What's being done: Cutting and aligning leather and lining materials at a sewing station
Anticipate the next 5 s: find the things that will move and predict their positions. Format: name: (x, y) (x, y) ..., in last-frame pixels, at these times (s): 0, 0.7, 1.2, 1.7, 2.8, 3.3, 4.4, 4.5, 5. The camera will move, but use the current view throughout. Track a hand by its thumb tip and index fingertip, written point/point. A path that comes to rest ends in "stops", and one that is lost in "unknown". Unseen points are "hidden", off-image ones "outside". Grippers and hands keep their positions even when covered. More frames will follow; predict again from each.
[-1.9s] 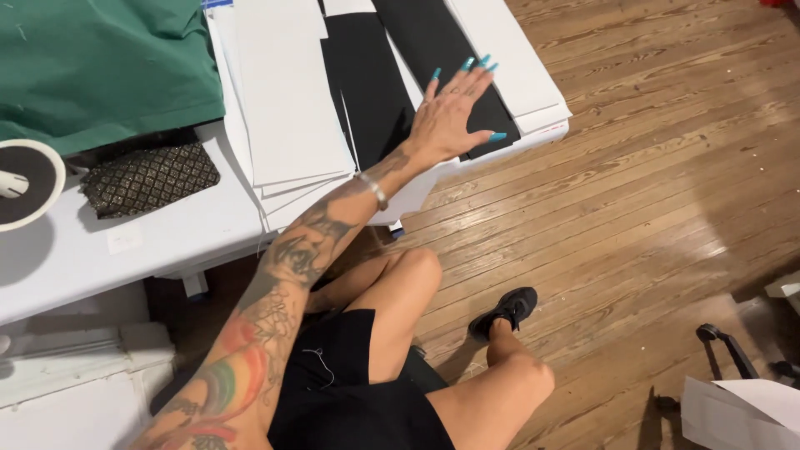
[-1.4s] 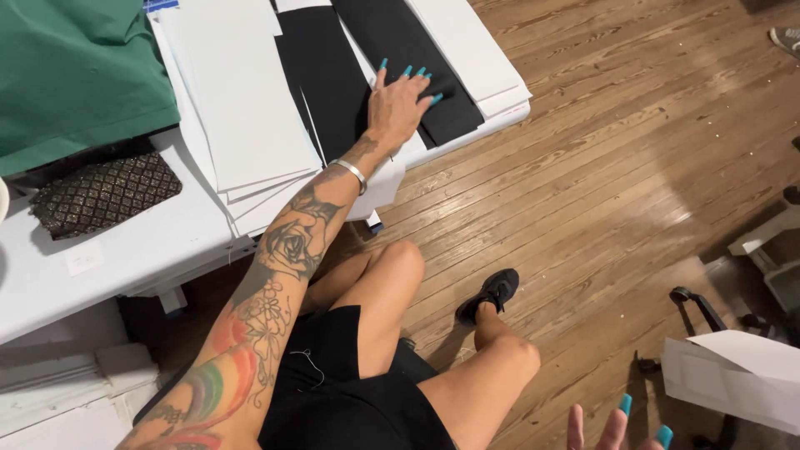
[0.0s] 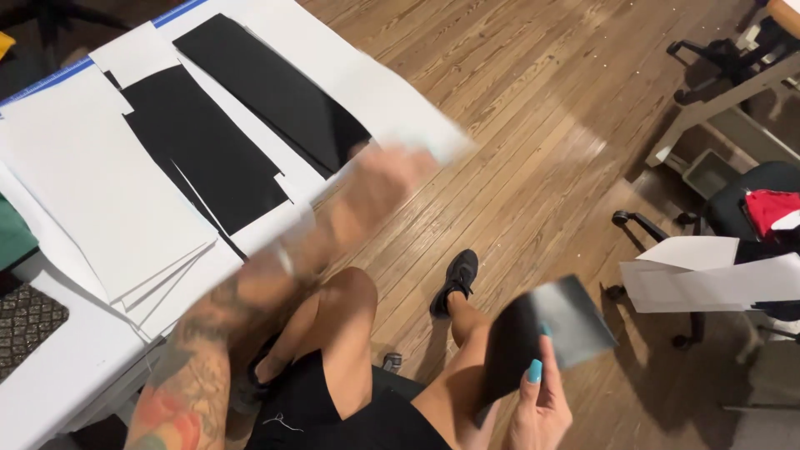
black leather strip: (528, 331) (476, 367) (496, 376) outside outside outside outside stops
white lining strip: (402, 112) (537, 365) (549, 384) outside outside outside outside outside outside
white lining strip: hidden (345, 54) (394, 51) outside outside outside outside outside outside
left hand: (409, 154)/(413, 169) (408, 113)/(400, 90) (396, 54)/(393, 63) (606, 402)/(603, 401) outside outside outside outside outside
right hand: (537, 364)/(544, 340) (553, 376)/(556, 375) (567, 393)/(563, 383) outside outside outside outside outside outside

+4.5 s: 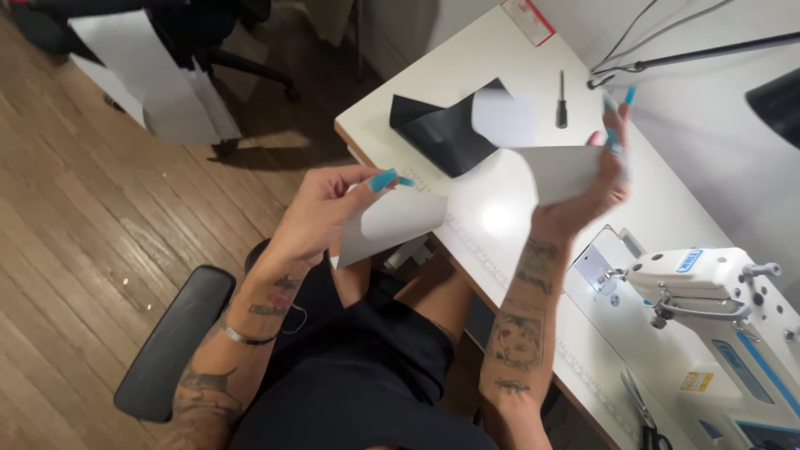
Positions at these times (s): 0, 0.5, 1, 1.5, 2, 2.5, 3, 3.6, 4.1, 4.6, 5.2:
black leather strip: (450, 132) (450, 132) (450, 132) (450, 132) (501, 160) (649, 367) (637, 436) (662, 427) (671, 407) (665, 415) (662, 420)
white lining strip: (544, 156) (583, 376) (555, 407) (561, 398) (556, 374) (582, 383) (593, 412) (613, 423) (591, 371) (597, 383) (588, 385)
white lining strip: (388, 220) (473, 207) (516, 25) (525, 44) (531, 51) hidden hidden hidden hidden hidden hidden
left hand: (383, 176)/(395, 173) (525, 89)/(541, 83) outside (458, 6)/outside (478, 158)/(464, 135) (519, 319)/(517, 299) (527, 378)/(513, 373) (572, 393)/(567, 382) (583, 368)/(580, 358) (591, 377)/(581, 383) (570, 374)/(568, 363)
right hand: (610, 145)/(621, 117) (695, 386)/(699, 370) (585, 395)/(590, 391) (586, 388)/(598, 389) (594, 376)/(602, 389) (618, 397)/(612, 382) (564, 392)/(568, 384) (584, 402)/(584, 406) (596, 403)/(586, 400) (616, 416)/(598, 419) (607, 419)/(595, 424)

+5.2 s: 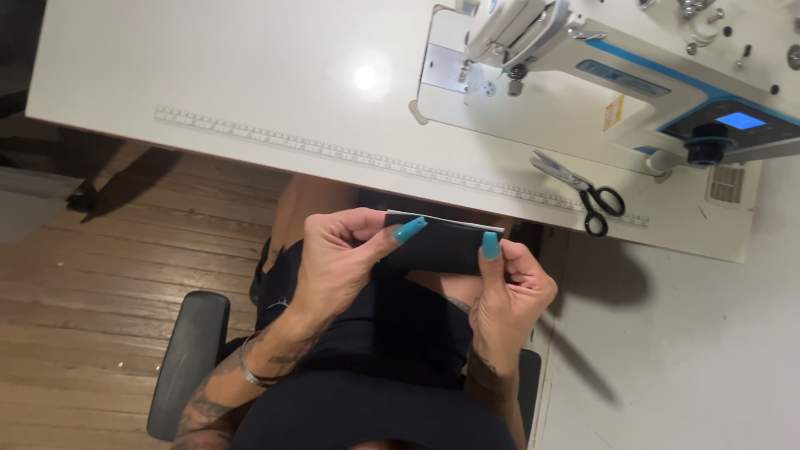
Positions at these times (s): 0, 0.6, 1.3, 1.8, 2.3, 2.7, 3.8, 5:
black leather strip: (440, 247) (437, 248) (444, 247) (429, 238) (413, 227) (440, 267) (447, 202) (451, 184)
white lining strip: (446, 221) (443, 222) (443, 218) (439, 281) (440, 268) (448, 248) (419, 252) (451, 242)
left hand: (409, 228)/(407, 217) (413, 226)/(412, 216) (416, 242)/(416, 226) (373, 272)/(410, 274) (392, 251)/(403, 259) (412, 259)/(416, 244) (455, 308)/(462, 292) (407, 228)/(404, 210)
right hand: (487, 239)/(483, 248) (486, 236)/(479, 243) (490, 242)/(483, 246) (487, 278)/(481, 288) (482, 273)/(479, 275) (473, 271)/(482, 245) (523, 288)/(507, 266) (506, 235)/(509, 219)

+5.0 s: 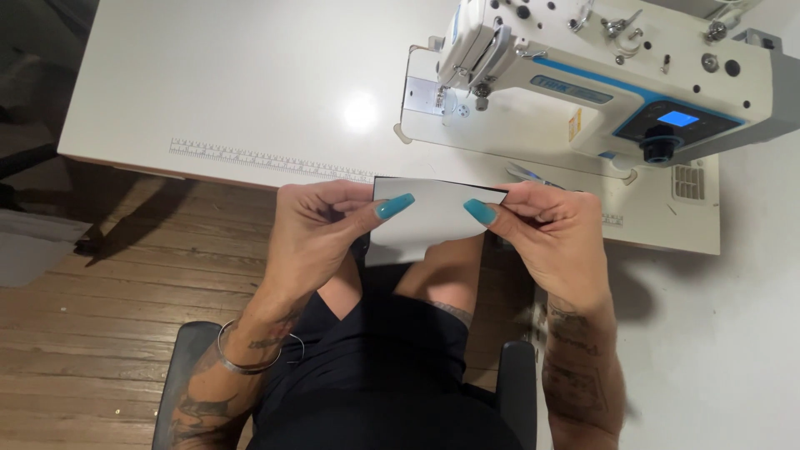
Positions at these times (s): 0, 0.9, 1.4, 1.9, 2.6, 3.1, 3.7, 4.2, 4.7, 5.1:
black leather strip: (431, 180) (431, 184) (381, 181) (412, 175) (457, 137) (329, 145) (334, 138) (316, 130) (326, 125) (328, 124)
white lining strip: (431, 219) (428, 230) (436, 214) (473, 175) (510, 177) (359, 189) (349, 173) (340, 168) (337, 161) (340, 158)
left hand: (393, 207)/(390, 194) (394, 213)/(391, 196) (402, 203)/(399, 193) (468, 134)/(474, 112) (350, 219)/(319, 221) (255, 153)/(246, 155) (247, 140)/(201, 88) (240, 201)/(238, 89) (234, 176)/(236, 87) (236, 170)/(239, 92)
right hand: (477, 209)/(479, 196) (484, 206)/(484, 200) (489, 195)/(488, 194) (557, 128)/(576, 79) (674, 94)/(699, 78) (470, 188)/(478, 182) (448, 175)/(452, 173) (440, 167)/(445, 165) stops

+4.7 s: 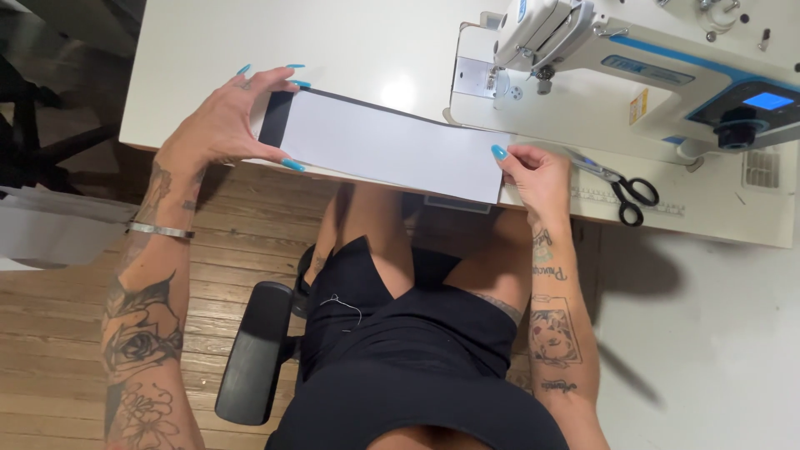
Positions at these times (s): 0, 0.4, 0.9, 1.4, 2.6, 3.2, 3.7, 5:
black leather strip: (381, 109) (385, 108) (390, 108) (284, 111) (277, 119) (274, 89) (274, 80) (269, 88)
white lining strip: (391, 146) (395, 144) (397, 143) (399, 141) (389, 145) (382, 113) stops
left hand: (293, 163)/(295, 70) (294, 157)/(297, 76) (295, 157)/(296, 78) (384, 175)/(394, 118) (442, 67)/(451, 32) (453, 167)/(473, 135) (457, 157)/(478, 129) (486, 167)/(473, 125)
right hand: (497, 152)/(503, 152) (497, 150)/(503, 151) (498, 147)/(503, 150) (503, 147)/(529, 139) (494, 146)/(523, 149) (498, 119)/(520, 109) (497, 133)/(518, 125) (496, 133)/(522, 123)

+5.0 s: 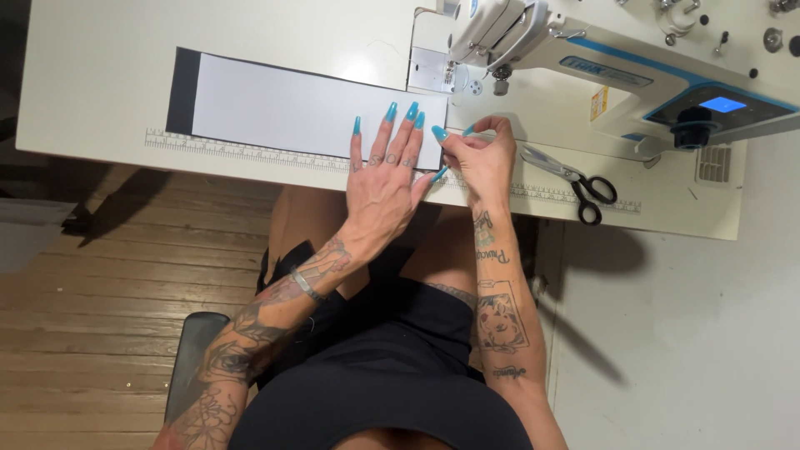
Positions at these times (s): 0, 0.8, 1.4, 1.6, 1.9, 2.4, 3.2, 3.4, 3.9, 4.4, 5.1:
left hand: (437, 174)/(422, 128) (435, 195)/(425, 153) (436, 195)/(425, 152) (436, 195)/(425, 153) (436, 196)/(426, 153) (434, 196)/(425, 155) (433, 200)/(425, 158) (433, 201)/(423, 160) (419, 200)/(418, 160) (143, 114)/(127, 66) (198, 143)/(168, 76)
right hand: (447, 137)/(474, 125) (448, 160)/(466, 147) (447, 161)/(467, 151) (446, 160)/(466, 151) (446, 161)/(467, 150) (442, 165)/(469, 152) (473, 174)/(496, 169) (472, 179)/(495, 171) (442, 202)/(444, 181) (410, 206)/(417, 169) (395, 204)/(405, 157)

